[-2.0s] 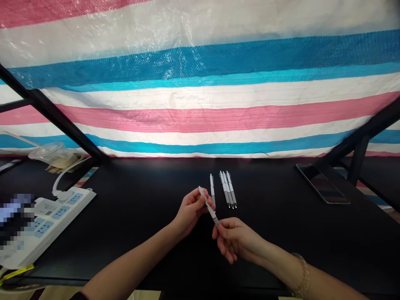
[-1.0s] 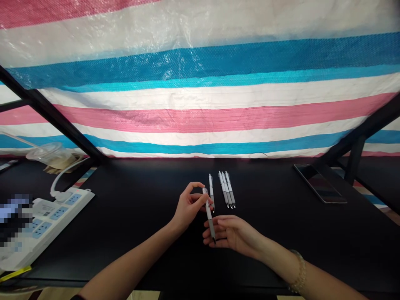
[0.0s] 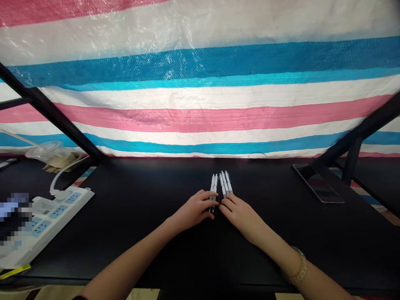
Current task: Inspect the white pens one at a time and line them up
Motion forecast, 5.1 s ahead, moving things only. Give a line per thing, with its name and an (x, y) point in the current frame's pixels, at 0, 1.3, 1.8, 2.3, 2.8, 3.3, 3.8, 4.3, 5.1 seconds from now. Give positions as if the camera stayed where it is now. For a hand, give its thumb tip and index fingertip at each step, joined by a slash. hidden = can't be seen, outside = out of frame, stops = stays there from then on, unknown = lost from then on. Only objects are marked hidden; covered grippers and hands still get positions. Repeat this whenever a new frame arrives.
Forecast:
white pen with grey grip: (224, 190) (212, 205) (210, 208) (210, 207) (210, 207) (205, 202) (211, 205) (211, 207) (208, 204)
left hand: (215, 218)/(222, 206) (210, 196)/(211, 197) (207, 195)/(210, 197) (207, 196)/(210, 197) (207, 194)/(208, 196) (195, 183)/(197, 185) (205, 194)/(207, 196) (207, 196)/(208, 199) (205, 194)/(206, 196)
right hand: (227, 210)/(219, 211) (218, 219)/(228, 231) (217, 216)/(215, 227) (219, 219)/(220, 222) (218, 227)/(223, 229) (218, 234)/(225, 227) (221, 209)/(216, 223) (220, 208)/(219, 226) (215, 220)/(224, 225)

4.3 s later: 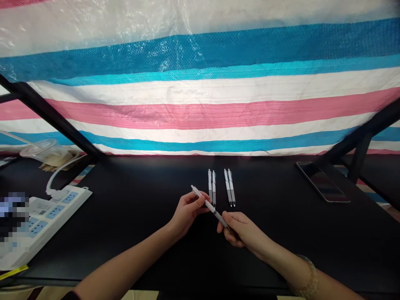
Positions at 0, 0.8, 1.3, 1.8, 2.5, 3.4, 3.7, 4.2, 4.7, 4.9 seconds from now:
white pen with grey grip: (211, 208) (208, 204) (208, 205) (206, 209) (206, 211) (198, 192) (208, 187) stops
white pen with grey grip: (228, 187) (228, 187) (228, 187) (228, 187) (228, 187) (228, 187) (228, 187) (227, 190) (218, 193) (209, 202)
left hand: (207, 197)/(208, 199) (204, 194)/(206, 196) (204, 194)/(206, 198) (207, 197)/(201, 178) (208, 197)/(203, 183) (200, 183)/(193, 166) (199, 181)/(195, 168) (196, 186)/(198, 181) (205, 191)/(206, 184) (201, 189)/(204, 190)
right hand: (221, 209)/(219, 227) (215, 222)/(225, 226) (215, 220)/(222, 226) (218, 225)/(209, 220) (219, 224)/(212, 223) (219, 225)/(213, 225) (222, 218)/(216, 217) (229, 209)/(221, 211) (242, 200)/(244, 197) (222, 217)/(215, 215)

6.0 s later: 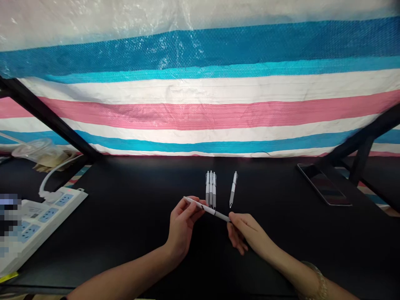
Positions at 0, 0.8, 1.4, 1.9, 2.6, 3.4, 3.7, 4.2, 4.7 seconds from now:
white pen with grey grip: (208, 209) (210, 212) (217, 207) (214, 213) (210, 215) (209, 212) (205, 210) stops
left hand: (196, 199)/(198, 200) (196, 205)/(198, 206) (191, 200)/(194, 200) (204, 211)/(203, 211) (202, 213)/(202, 212) (205, 208)/(205, 207) (203, 200)/(200, 183) (205, 199)/(201, 187) (203, 196)/(198, 184)
right hand: (228, 212)/(229, 237) (232, 209)/(233, 230) (255, 212)/(259, 215) (235, 217)/(234, 216) (232, 217)/(229, 225) (228, 223)/(234, 238) (224, 226)/(219, 232) stops

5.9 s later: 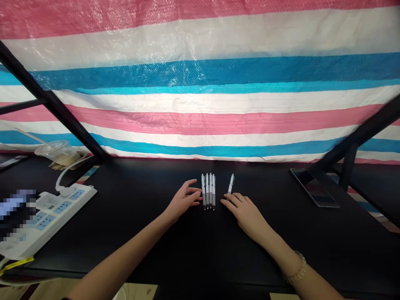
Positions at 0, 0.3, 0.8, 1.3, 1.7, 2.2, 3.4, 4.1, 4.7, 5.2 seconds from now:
white pen with grey grip: (230, 189) (232, 193) (214, 197) (209, 207) (207, 208) (209, 205) (206, 206) (206, 205) (207, 201) (210, 198)
left hand: (202, 190)/(198, 181) (203, 195)/(201, 183) (204, 198)/(207, 192) (200, 192)/(203, 195) (199, 193)/(200, 199) (198, 192)/(200, 196) (190, 192)/(193, 194) (189, 191)/(191, 194) (182, 188)/(185, 191) (181, 188)/(184, 190)
right hand: (237, 207)/(222, 200) (234, 205)/(226, 204) (227, 209)/(233, 210) (221, 215)/(215, 229) (217, 218)/(217, 234) (220, 216)/(217, 222) (223, 207)/(222, 224) (223, 212)/(219, 210) (231, 203)/(234, 206) (234, 202)/(237, 205)

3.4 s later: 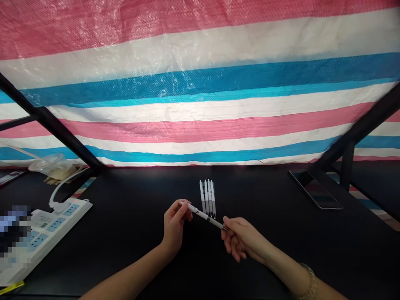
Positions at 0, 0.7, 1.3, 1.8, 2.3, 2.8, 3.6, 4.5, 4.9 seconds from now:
white pen with grey grip: (204, 216) (204, 214) (205, 210) (208, 207) (205, 212) (204, 216) stops
left hand: (188, 202)/(191, 204) (186, 201)/(189, 204) (179, 198)/(182, 201) (178, 198)/(181, 200) (195, 208)/(194, 213) (195, 208)/(193, 216) (194, 209)/(194, 218) (197, 211)/(196, 217) (202, 214)/(202, 211)
right hand: (221, 216)/(222, 234) (222, 222)/(218, 220) (230, 212)/(233, 215) (232, 210)/(236, 213) (223, 217)/(223, 217) (222, 221)/(222, 234) (220, 224)/(223, 235) (219, 227)/(227, 242) (214, 230)/(215, 240)

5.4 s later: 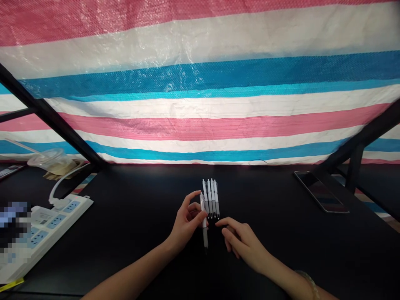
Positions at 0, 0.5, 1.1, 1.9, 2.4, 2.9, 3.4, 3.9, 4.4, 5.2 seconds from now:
white pen with grey grip: (213, 197) (213, 197) (213, 197) (213, 197) (213, 197) (215, 200) (224, 200) stops
white pen with grey grip: (217, 199) (217, 199) (217, 199) (217, 199) (217, 199) (220, 200) (227, 201) stops
white pen with grey grip: (210, 197) (210, 197) (210, 197) (210, 197) (210, 197) (212, 200) (221, 201) stops
white pen with grey grip: (206, 197) (206, 197) (206, 197) (206, 197) (206, 197) (209, 200) (217, 202) stops
white pen with grey grip: (204, 222) (204, 222) (203, 221) (203, 199) (201, 198) (205, 201) (213, 202) stops
left hand: (208, 212)/(203, 193) (207, 212)/(200, 194) (206, 211)/(197, 194) (206, 195)/(201, 178) (194, 198)/(198, 190) (204, 211)/(207, 208) (206, 211)/(212, 207) (206, 209)/(214, 203) (205, 210)/(214, 204) (209, 212)/(215, 203)
right hand: (221, 228)/(215, 228) (221, 228)/(215, 228) (221, 229)/(215, 228) (223, 228)/(218, 228) (234, 209)/(230, 204) (230, 212)/(225, 204) (235, 208)/(230, 200) (236, 209)/(230, 200) (230, 217)/(225, 201) (232, 217)/(227, 201)

